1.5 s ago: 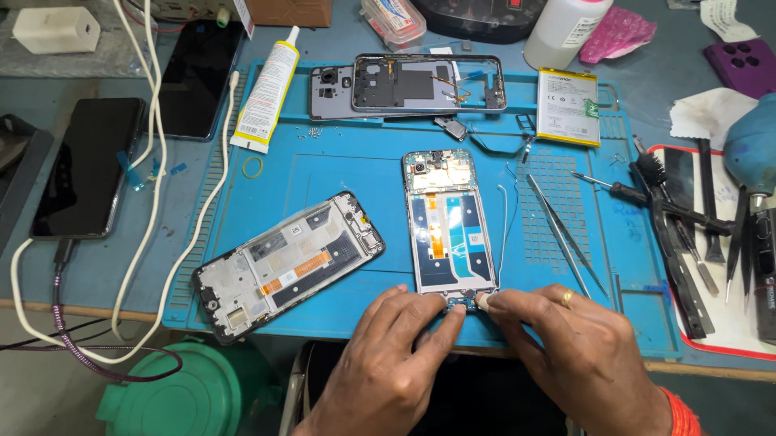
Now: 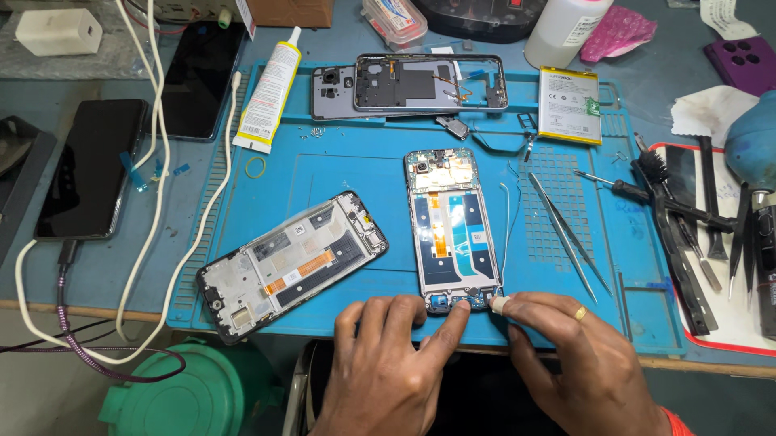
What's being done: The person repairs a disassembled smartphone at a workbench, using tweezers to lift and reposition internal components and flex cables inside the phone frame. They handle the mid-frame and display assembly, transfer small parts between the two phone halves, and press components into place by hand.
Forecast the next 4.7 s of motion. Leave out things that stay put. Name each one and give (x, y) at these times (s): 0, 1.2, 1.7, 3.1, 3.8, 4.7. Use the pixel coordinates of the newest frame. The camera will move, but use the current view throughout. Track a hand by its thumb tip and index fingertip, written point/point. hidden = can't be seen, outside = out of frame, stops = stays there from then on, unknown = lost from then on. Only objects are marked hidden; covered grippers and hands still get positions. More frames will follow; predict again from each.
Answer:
phone frame with motherboard: (452, 230) (453, 231) (464, 254) (468, 279) stops
silver display mid-frame with orange flex cable: (292, 265) (292, 265) (281, 251) (272, 254) stops
thin white antenna cable: (507, 230) (507, 230) (507, 230) (507, 230) (507, 230) (459, 234)
thin black antenna cable: (517, 218) hidden hidden hidden (456, 227) (456, 229)
left hand: (430, 354)/(458, 307) (368, 302)/(359, 225) (327, 275)/(309, 186) (420, 228)/(417, 223) (422, 226)/(426, 211) (419, 225)/(427, 211)
right hand: (509, 332)/(523, 305) (416, 309)/(519, 200) (508, 325)/(540, 186) (565, 247)/(564, 213) (497, 245)/(493, 210) (491, 237)/(484, 211)

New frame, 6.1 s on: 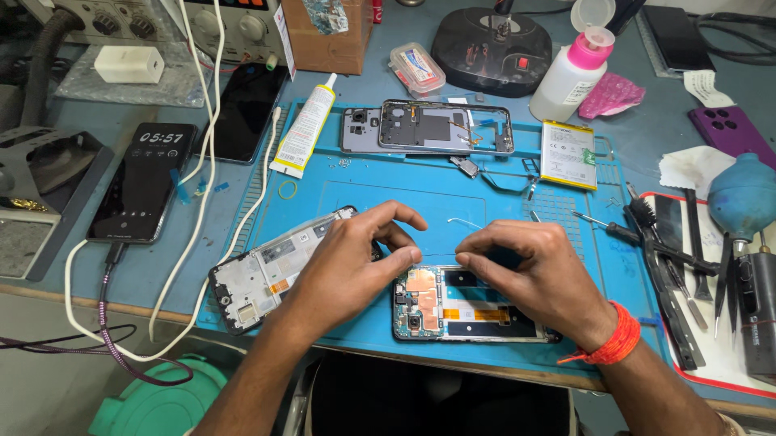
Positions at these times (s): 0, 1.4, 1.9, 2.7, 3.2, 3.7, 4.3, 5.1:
thin white antenna cable: (473, 224) (464, 221) hidden hidden hidden hidden (454, 219) (456, 218)
left hand: (418, 255)/(420, 230) (402, 268)/(395, 264) (404, 269)/(397, 262) (402, 265)/(398, 263) (401, 265)/(397, 263) (402, 268)/(396, 262) (401, 271)/(395, 261) (405, 271)/(407, 256)
right hand: (467, 261)/(462, 253) (445, 274)/(439, 252) (427, 267)/(428, 259) (424, 270)/(428, 262) (424, 272)/(427, 264) (422, 271)/(426, 264) (434, 271)/(434, 264) (436, 276)/(436, 270)

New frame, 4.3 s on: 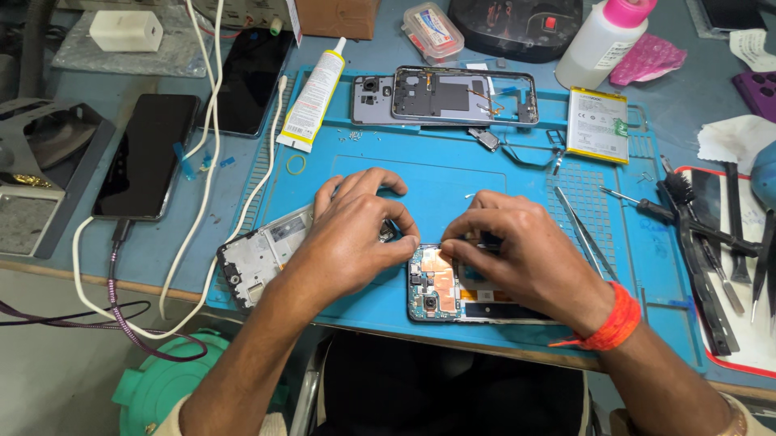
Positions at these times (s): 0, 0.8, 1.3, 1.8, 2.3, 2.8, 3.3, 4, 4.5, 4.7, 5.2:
left hand: (413, 250)/(407, 240) (418, 251)/(420, 235) (418, 246)/(422, 235) (417, 241)/(433, 218) (416, 252)/(420, 237) (425, 252)/(424, 239) (423, 248)/(432, 233) (427, 253)/(428, 239) (426, 250)/(433, 234) (424, 249)/(431, 235) (428, 250)/(444, 228)

